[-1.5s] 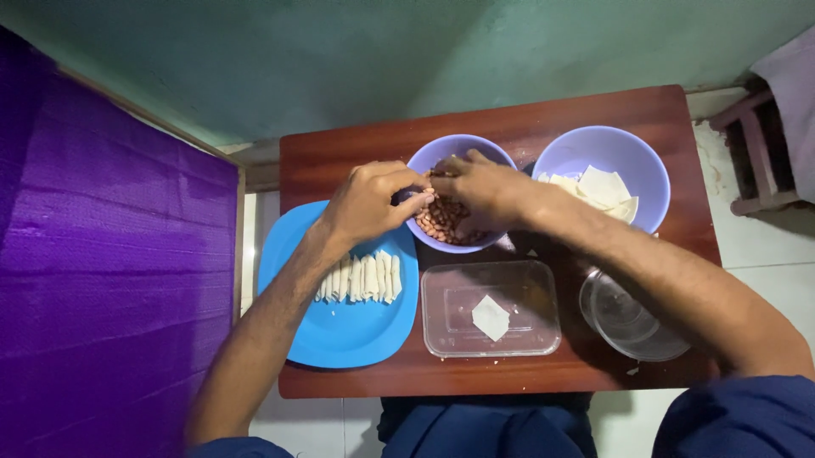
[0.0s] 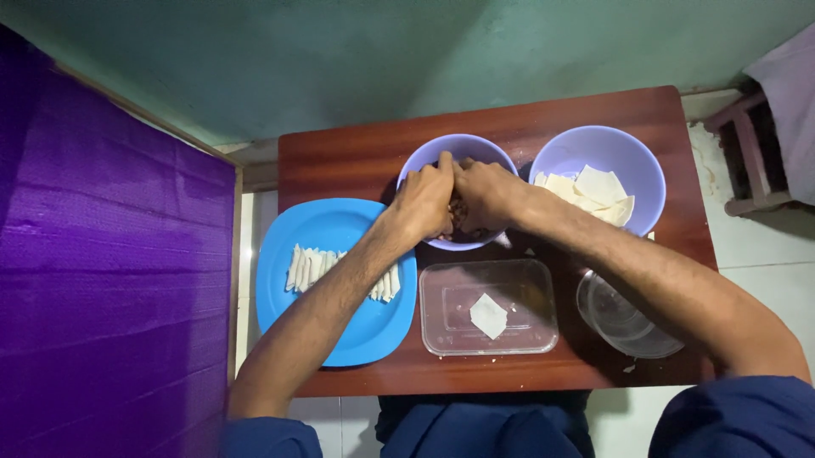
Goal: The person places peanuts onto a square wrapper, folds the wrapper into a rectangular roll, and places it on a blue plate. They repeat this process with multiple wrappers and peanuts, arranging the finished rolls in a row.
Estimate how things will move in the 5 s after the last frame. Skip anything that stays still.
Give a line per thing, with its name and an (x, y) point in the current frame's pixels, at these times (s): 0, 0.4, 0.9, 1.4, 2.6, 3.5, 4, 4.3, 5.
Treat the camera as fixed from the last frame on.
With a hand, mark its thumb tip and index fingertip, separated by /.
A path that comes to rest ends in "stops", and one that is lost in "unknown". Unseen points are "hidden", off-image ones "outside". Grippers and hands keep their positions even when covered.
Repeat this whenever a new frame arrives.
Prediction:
left hand: (445, 227)/(443, 167) (441, 202)/(445, 166) (429, 213)/(444, 176) (423, 198)/(432, 179) (436, 214)/(440, 197) (474, 249)/(473, 233) (497, 348)/(493, 341) stops
right hand: (465, 225)/(455, 176) (460, 203)/(455, 178) (471, 202)/(461, 188) (478, 184)/(456, 180) (485, 200)/(490, 197) (539, 264)/(533, 259) (523, 345)/(514, 336) (505, 346)/(504, 342) (509, 347)/(506, 343)

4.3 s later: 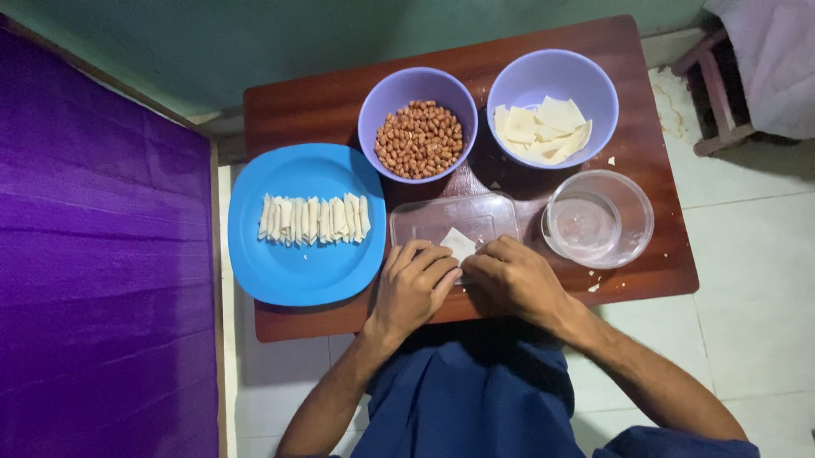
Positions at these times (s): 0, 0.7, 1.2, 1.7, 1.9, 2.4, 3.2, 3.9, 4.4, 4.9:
left hand: (460, 269)/(456, 265) (462, 270)/(459, 268) (454, 270)/(454, 267) (459, 269)/(454, 265) (458, 267)/(457, 266) (458, 265)/(455, 262) (458, 234)/(455, 219) (462, 247)/(452, 212) (460, 246)/(452, 211) (458, 252)/(457, 214)
right hand: (470, 270)/(469, 266) (473, 269)/(471, 266) (472, 275)/(474, 275) (468, 272)/(471, 271) (468, 270)/(470, 265) (472, 270)/(469, 268) (482, 253)/(481, 248) (472, 241)/(470, 245) (469, 243)/(467, 244) (465, 245)/(477, 231)

